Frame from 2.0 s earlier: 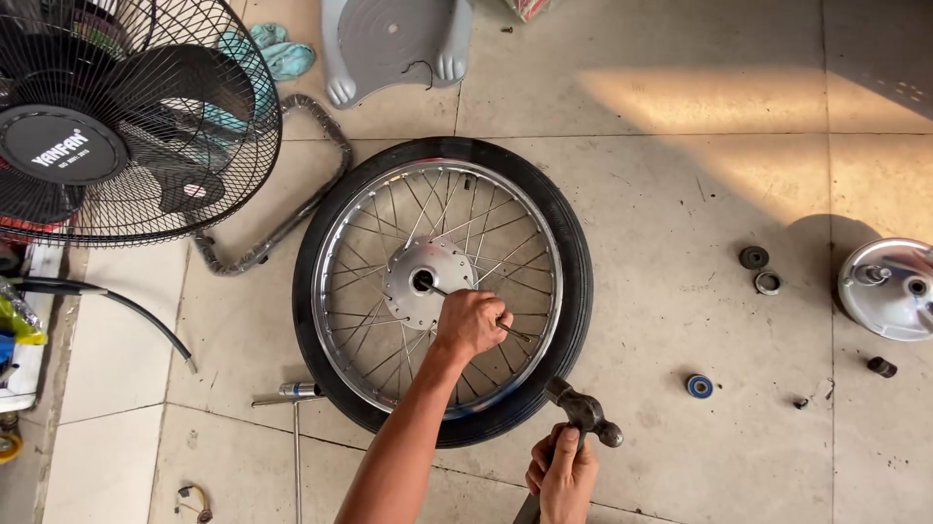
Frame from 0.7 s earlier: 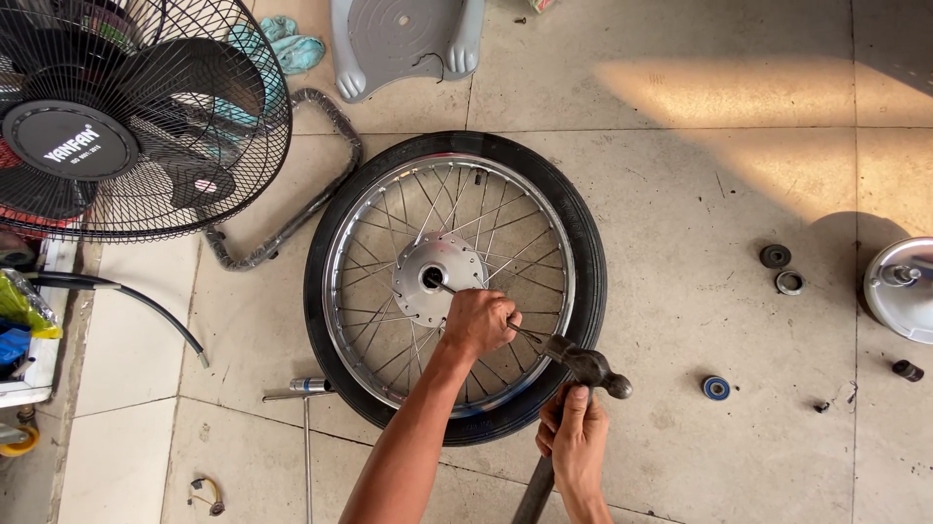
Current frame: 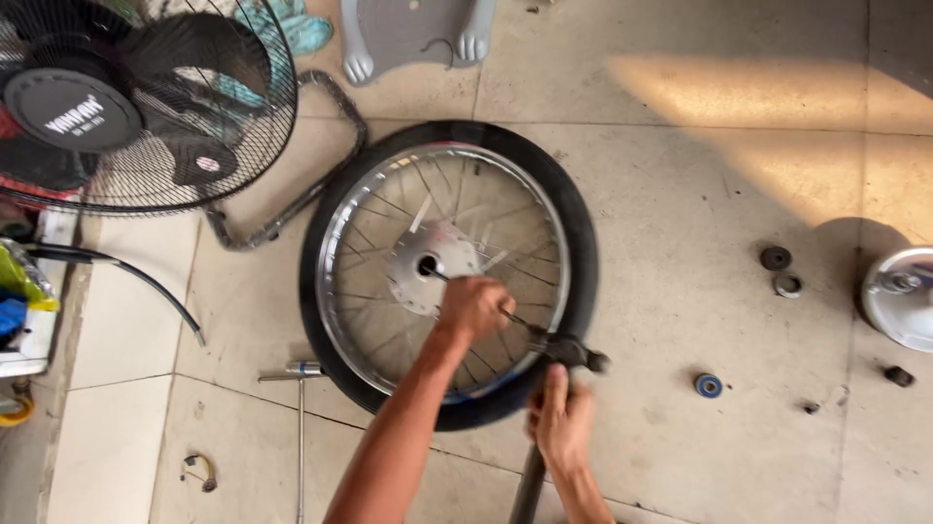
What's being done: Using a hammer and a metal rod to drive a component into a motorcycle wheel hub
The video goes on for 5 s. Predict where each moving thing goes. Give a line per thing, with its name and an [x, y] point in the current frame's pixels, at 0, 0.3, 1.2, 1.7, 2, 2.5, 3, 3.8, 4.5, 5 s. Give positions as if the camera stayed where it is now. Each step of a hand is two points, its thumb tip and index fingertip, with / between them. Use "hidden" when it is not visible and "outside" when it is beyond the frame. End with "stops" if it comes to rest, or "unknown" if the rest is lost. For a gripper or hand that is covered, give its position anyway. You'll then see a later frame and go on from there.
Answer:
spoked motorcycle wheel: [446, 272] [446, 272] [446, 272] [446, 272] [439, 298] [436, 309] [436, 309] [436, 309] [436, 309] [406, 345]
ball-peen hammer: [554, 400] [585, 424] [519, 386] [535, 379] [571, 345] [586, 372] [565, 425] [607, 429] [722, 307] [749, 328]
thin metal rod: [488, 303] [460, 318] [465, 319] [466, 320] [474, 340] [481, 335] [483, 334] [487, 333] [604, 394] [650, 390]
blue sealed bearing: [707, 384] [707, 384] [707, 384] [707, 384] [707, 384] [707, 384] [707, 384] [707, 384] [707, 384] [679, 390]
left hand: [506, 304]/[492, 322] [486, 314]/[470, 331] [492, 327]/[477, 333] [496, 342]/[482, 343] [489, 364]/[490, 351] [504, 336]/[497, 339] [505, 323]/[492, 340] [522, 326]/[504, 346] [620, 413]/[606, 416] [547, 399]/[506, 366]
right hand: [599, 398]/[583, 409] [596, 395]/[573, 422] [504, 366]/[516, 361] [515, 363]/[529, 361] [546, 326]/[565, 335] [565, 352]/[564, 362] [579, 408]/[552, 408] [613, 407]/[589, 421] [689, 311]/[689, 279] [684, 378]/[679, 356]

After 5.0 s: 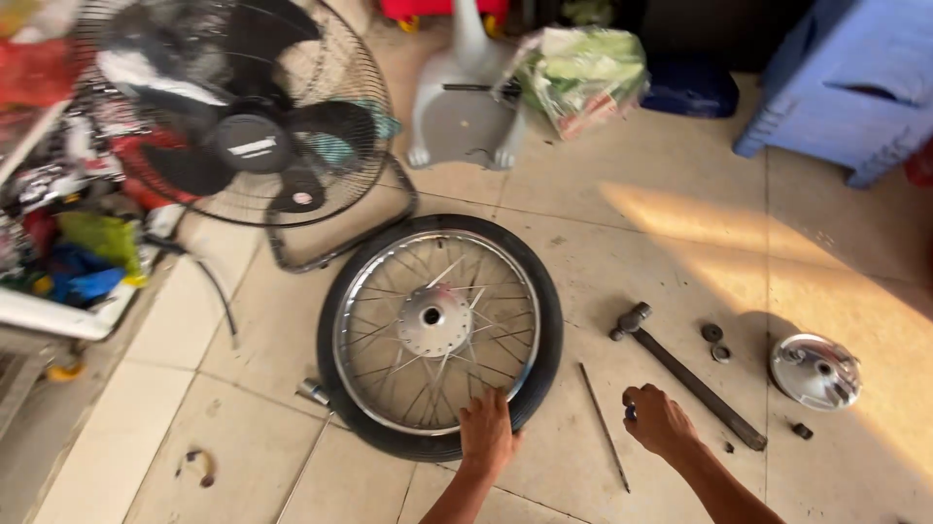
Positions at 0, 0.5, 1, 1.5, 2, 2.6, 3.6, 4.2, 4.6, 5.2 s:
spoked motorcycle wheel: [439, 332] [464, 384] [475, 370] [479, 371] stops
ball-peen hammer: [682, 371] [682, 371] [682, 371] [682, 371] [682, 371] [682, 371] [673, 382] [516, 399] [521, 400] [534, 402]
blue sealed bearing: [630, 412] [500, 394] [472, 363] [476, 360] [476, 366] [475, 368] [484, 366] hidden hidden [486, 368]
chrome socket: [313, 392] [313, 392] [313, 392] [313, 392] [313, 392] [313, 392] [313, 392] [313, 392] [313, 392] [298, 360]
left hand: [521, 420]/[494, 384] [488, 489]/[496, 479] [469, 503]/[485, 490] [467, 484]/[483, 474] [473, 383]/[471, 372] [467, 367]/[470, 362] [488, 380]/[483, 361] [453, 380]/[450, 367] [442, 386]/[441, 371] [302, 390]/[295, 358]
right hand: [631, 418]/[628, 402] [504, 408]/[504, 376] [489, 380]/[482, 357] [485, 377]/[480, 354] [493, 377]/[487, 365] [493, 391]/[488, 371] [667, 373]/[673, 385] [515, 405]/[524, 401] [518, 403]/[530, 400] [530, 410]/[541, 408]

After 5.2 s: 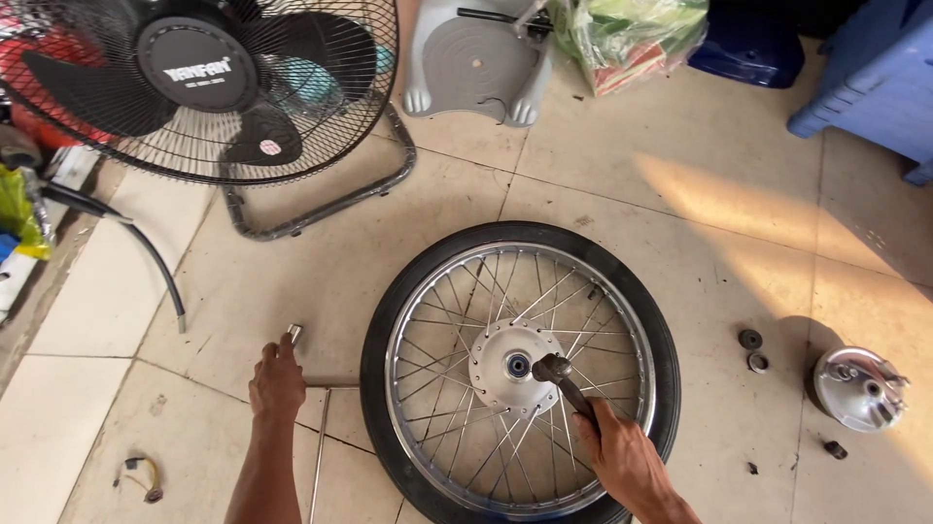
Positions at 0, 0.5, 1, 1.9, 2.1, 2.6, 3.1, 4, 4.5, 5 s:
ball-peen hammer: [589, 418] [593, 412] [606, 402] [603, 408] [601, 408] [589, 415] [586, 408] [641, 423] [583, 396] [629, 429]
chrome socket: [290, 338] [380, 349] [508, 365] [525, 367] [528, 369] [514, 370] [519, 372] [518, 367] [518, 357] [521, 369]
left hand: [296, 371]/[285, 334] [311, 363]/[312, 342] [509, 378]/[509, 360] [526, 378]/[523, 356] [525, 380]/[529, 354] [526, 374]/[521, 361] [527, 379]/[524, 359] [519, 375]/[518, 354] [517, 373]/[513, 356] [526, 375]/[522, 352]
right hand: [575, 420]/[585, 415] [579, 410]/[580, 415] [586, 404]/[588, 417] [583, 408]/[578, 419] [581, 408]/[578, 417] [571, 418]/[578, 400] [573, 405]/[590, 406] [598, 422]/[606, 424] [567, 405]/[583, 409] [597, 436]/[605, 419]

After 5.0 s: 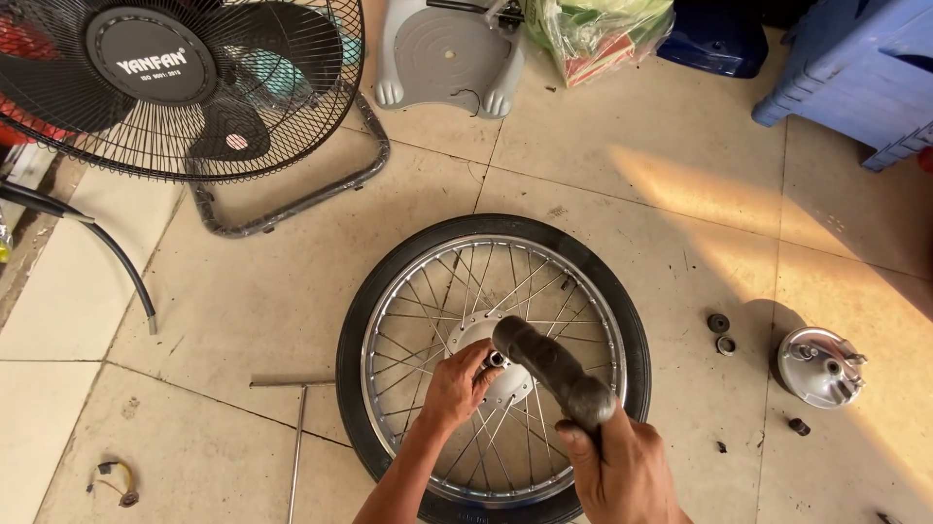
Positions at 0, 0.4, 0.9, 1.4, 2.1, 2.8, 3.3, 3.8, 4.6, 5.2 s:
ball-peen hammer: [590, 412] [554, 398] [546, 397] [597, 409] [540, 406] [727, 460] [720, 458] stops
chrome socket: [494, 360] [493, 362] [493, 361] [493, 362] [490, 367] [369, 373] [355, 408] [339, 447] stops
metal seal ring: [725, 345] [725, 345] [725, 345] [725, 345] [725, 345] [725, 345] [725, 345] [653, 348] [488, 365] [492, 368]
left hand: [501, 366]/[497, 343] [500, 368]/[493, 345] [501, 368]/[497, 341] [498, 367]/[492, 348] [502, 372]/[497, 351] [378, 382]/[358, 372] [385, 394]/[371, 373] [486, 389]/[473, 358] [480, 385]/[476, 349] [497, 380]/[490, 356]
right hand: [565, 421]/[573, 405] [545, 400]/[564, 399] [549, 404]/[555, 385] [568, 411]/[572, 393] [540, 410]/[558, 408] [709, 467]/[726, 472] [714, 366]/[724, 352] [651, 351]/[662, 339] [490, 384]/[489, 351] [685, 459]/[729, 459]

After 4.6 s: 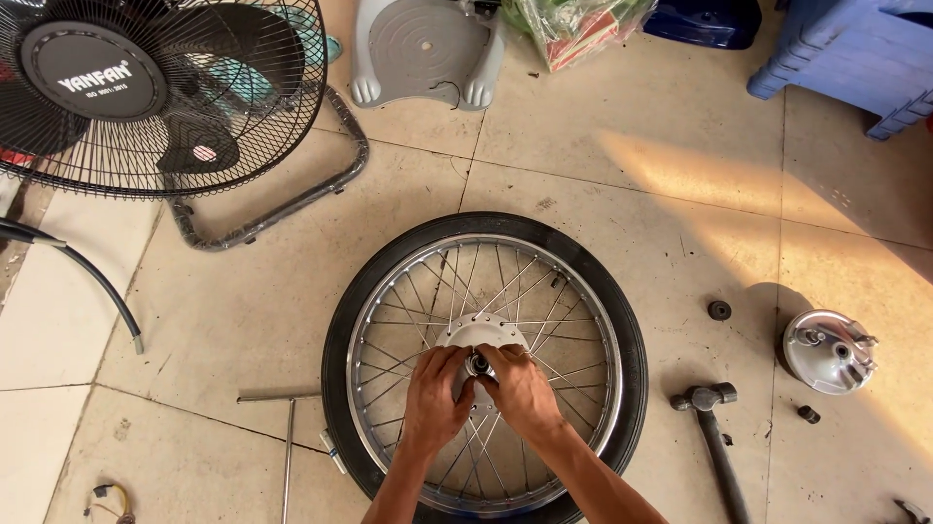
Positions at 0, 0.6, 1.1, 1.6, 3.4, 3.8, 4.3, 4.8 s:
spoked motorcycle wheel: [484, 367] [484, 367] [484, 367] [484, 367] hidden [568, 429] [554, 358] [548, 365]
ball-peen hammer: [717, 448] [717, 448] [566, 407] [525, 400] [742, 457] [746, 466] stops
metal seal ring: [478, 362] [485, 364] [479, 360] [481, 364] [487, 318] hidden hidden hidden
left hand: [471, 384]/[465, 347] [489, 377]/[482, 352] [483, 374]/[473, 353] [475, 374]/[472, 357] unknown
right hand: [482, 382]/[479, 348] [687, 445]/[733, 443] [562, 402]/[567, 374] [518, 393]/[527, 370] [732, 440]/[749, 417] [889, 385]/[896, 352] unknown

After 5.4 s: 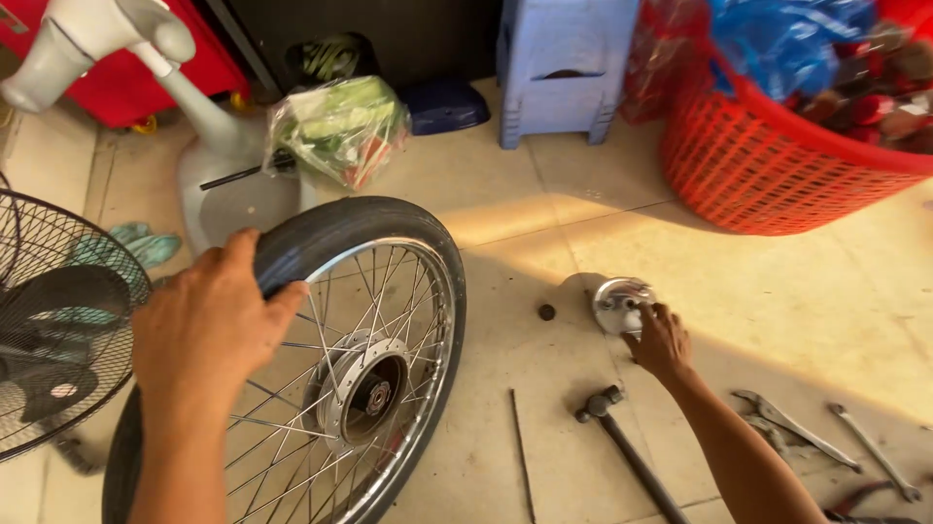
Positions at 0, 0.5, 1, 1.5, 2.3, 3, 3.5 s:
spoked motorcycle wheel: [313, 381] [301, 468] [396, 419] [388, 407] stops
left hand: [291, 277]/[240, 262] [128, 469]/[100, 493] [268, 470]/[259, 477] [285, 427]/[272, 409] [409, 334]/[382, 333] [403, 343]/[381, 347] [406, 346]/[381, 344]
right hand: [622, 340]/[634, 308] [479, 468]/[479, 490] [526, 425]/[541, 406] [521, 399]/[543, 395] [370, 235]/[367, 218] [423, 225]/[416, 217] [336, 197]/[366, 184]

